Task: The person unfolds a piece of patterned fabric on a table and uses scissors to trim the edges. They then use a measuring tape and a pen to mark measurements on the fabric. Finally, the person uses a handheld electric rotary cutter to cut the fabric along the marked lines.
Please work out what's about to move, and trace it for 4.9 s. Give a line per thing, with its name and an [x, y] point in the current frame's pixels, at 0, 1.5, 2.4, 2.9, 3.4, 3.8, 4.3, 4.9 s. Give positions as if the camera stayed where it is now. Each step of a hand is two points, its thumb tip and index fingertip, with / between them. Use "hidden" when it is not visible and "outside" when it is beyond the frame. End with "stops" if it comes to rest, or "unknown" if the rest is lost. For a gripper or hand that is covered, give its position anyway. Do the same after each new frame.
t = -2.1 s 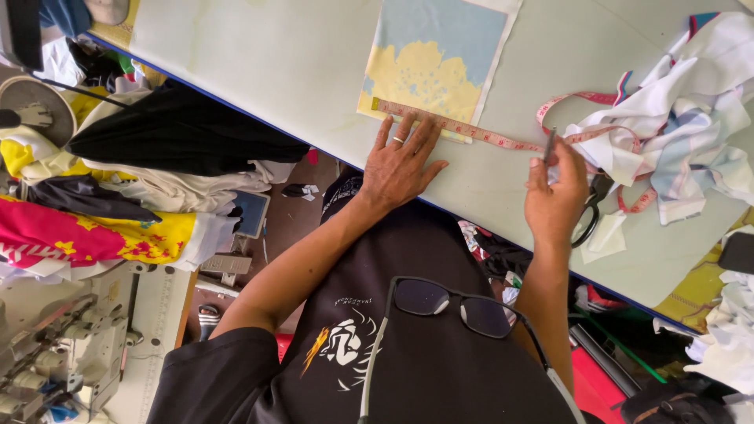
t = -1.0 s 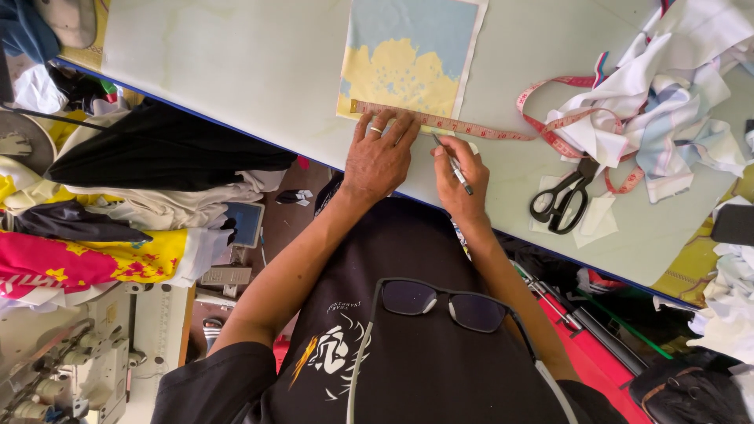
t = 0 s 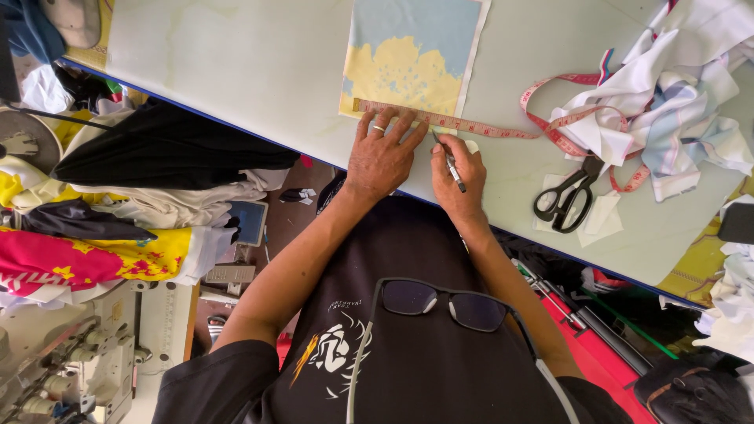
pink measuring tape: [495, 132] [432, 163] [429, 173] [430, 178] [432, 182] [432, 183] [438, 185] [441, 185]
pen: [451, 165] [462, 158] [453, 164] [455, 164] [450, 146] [449, 145] [518, 124] [458, 101]
left hand: [406, 144]/[425, 126] [414, 72]/[419, 64] [423, 95]/[424, 72] [425, 98]/[425, 69] [422, 97]/[422, 69] [422, 98]/[422, 70] stops
right hand: [437, 145]/[437, 139] [436, 165]/[437, 163] [434, 174]/[431, 171] [446, 158]/[449, 168] [457, 151]/[447, 135] [454, 147]/[445, 134] [515, 104]/[487, 113] [438, 90]/[434, 83]

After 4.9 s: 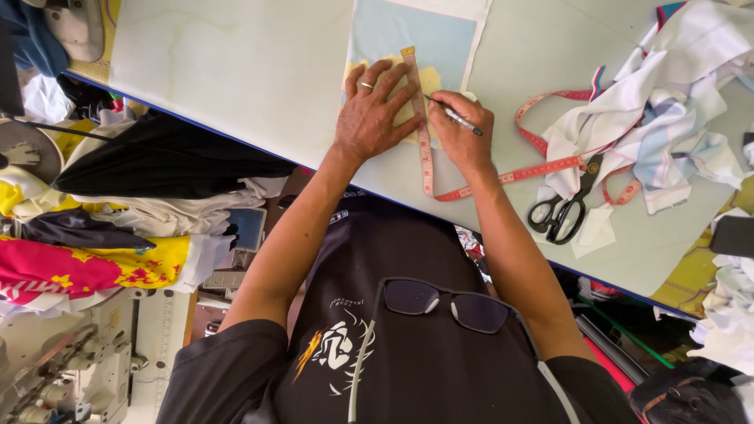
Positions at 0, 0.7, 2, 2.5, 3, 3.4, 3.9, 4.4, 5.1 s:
pink measuring tape: [438, 197] [442, 196] [426, 160] [419, 183] [393, 184] [395, 180] [355, 189] stops
pen: [455, 115] [451, 63] [440, 177] [377, 189] [356, 190] [354, 189] [377, 85] stops
left hand: [424, 115]/[416, 83] [422, 115]/[416, 86] [418, 112]/[415, 81] [352, 98]/[355, 91] [342, 97]/[348, 86] [346, 101]/[349, 83] stops
right hand: [435, 105]/[431, 97] [424, 57]/[422, 50] [416, 164]/[425, 147] [352, 177]/[352, 162] [326, 174]/[325, 165] [326, 170]/[326, 156] [357, 67]/[354, 63] stops

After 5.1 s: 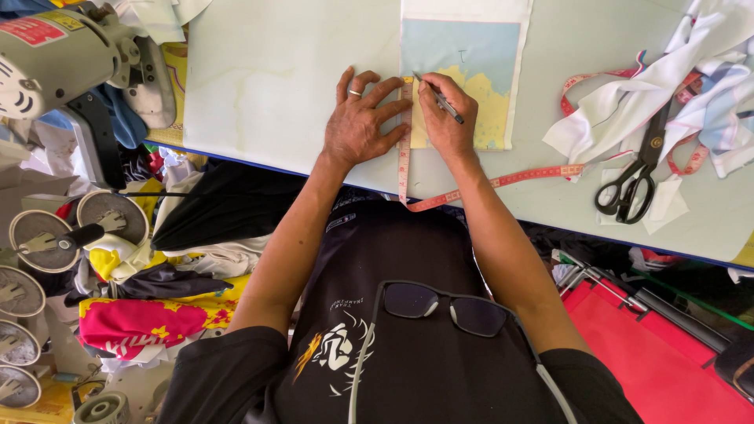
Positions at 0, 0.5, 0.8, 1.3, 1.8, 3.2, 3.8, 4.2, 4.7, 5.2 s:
pink measuring tape: [434, 201] [428, 202] [489, 193] [616, 105] [737, 104] stops
pen: [441, 99] [446, 195] [535, 176] [715, 111] [714, 89] stops
blue and yellow patterned fabric: [469, 75] [469, 75] [469, 75] [469, 75] [469, 75] [463, 107] [457, 102] [454, 93] [449, 95] [442, 90]
electric rotary cutter: [61, 61] [61, 61] [87, 50] [124, 77] [571, 114] [544, 220] [543, 204] [544, 190] [546, 150] [542, 102]
left hand: [409, 122]/[408, 103] [411, 122]/[409, 93] [125, 34]/[92, 40] [140, 99]/[113, 142] [625, 205]/[606, 165] [476, 148]/[478, 150] [476, 150]/[480, 152] [470, 149]/[479, 151] stops
right hand: [423, 84]/[419, 81] [432, 197]/[436, 188] [538, 168]/[532, 161] [736, 103]/[741, 60] [494, 195]/[524, 169] [527, 260]/[543, 234] [513, 232]/[512, 267] [512, 216]/[507, 251] [512, 177]/[513, 215] [506, 137]/[513, 172]

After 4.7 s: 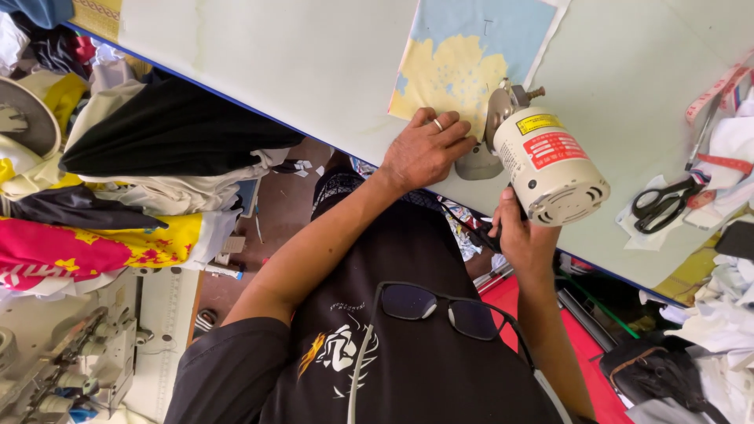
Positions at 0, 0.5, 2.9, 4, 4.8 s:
blue and yellow patterned fabric: [462, 71] [456, 63] [445, 80] [445, 85] [445, 94]
electric rotary cutter: [542, 159] [555, 108] [602, 60] [602, 93] [598, 124]
left hand: [463, 139]/[472, 142] [462, 140]/[470, 143] [458, 1]/outside [387, 102]/[381, 109] [381, 107]/[376, 114]
right hand: [506, 182]/[495, 221] [516, 140]/[511, 180] [586, 117]/[592, 70] [584, 147]/[594, 120] [576, 166]/[588, 132]

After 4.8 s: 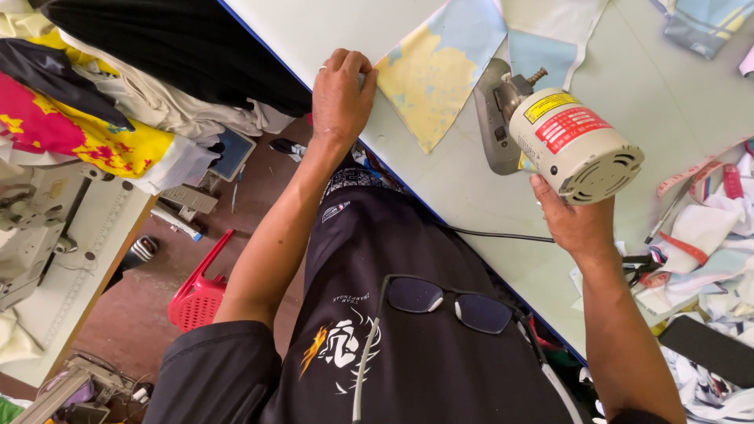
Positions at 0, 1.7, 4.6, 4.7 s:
blue and yellow patterned fabric: [436, 80] [432, 74] [424, 97] [424, 96]
electric rotary cutter: [563, 139] [586, 60] [521, 37] [525, 37]
left hand: [372, 72]/[366, 76] [413, 109]/[399, 85] [399, 57]/[432, 11] unknown
right hand: [534, 177]/[552, 146] [589, 102]/[586, 47] [528, 81]/[509, 27] [527, 83]/[513, 26]

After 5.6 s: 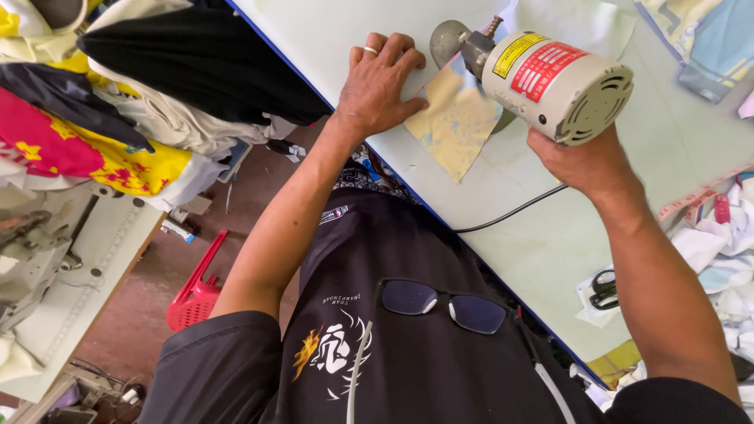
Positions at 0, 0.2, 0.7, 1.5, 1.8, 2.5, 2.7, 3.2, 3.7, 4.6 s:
blue and yellow patterned fabric: [455, 124] [455, 123] [454, 127] [454, 127] [508, 148] [520, 45] [499, 48] [544, 103] [536, 70] hidden
electric rotary cutter: [544, 80] [541, 74] outside outside outside stops
pink, yellow and blue fabric stack: [705, 41] [705, 41] [705, 41] [705, 41] [725, 6] [555, 48] [535, 57] [593, 109] [563, 76] outside
left hand: [425, 106]/[417, 68] [424, 105]/[416, 67] [526, 51]/outside outside [632, 5]/outside [413, 71]/[396, 56] [415, 61]/[405, 59] [523, 79]/[518, 54] [518, 80]/[500, 76] outside
right hand: [540, 126]/[535, 103] [538, 122]/[534, 108] [490, 11]/[494, 23] [522, 168]/[537, 162] [528, 175]/[529, 178] [594, 90]/[614, 80] [603, 103]/[620, 95] [603, 148]/[618, 137] [538, 119]/[545, 108] [611, 187]/[642, 181]

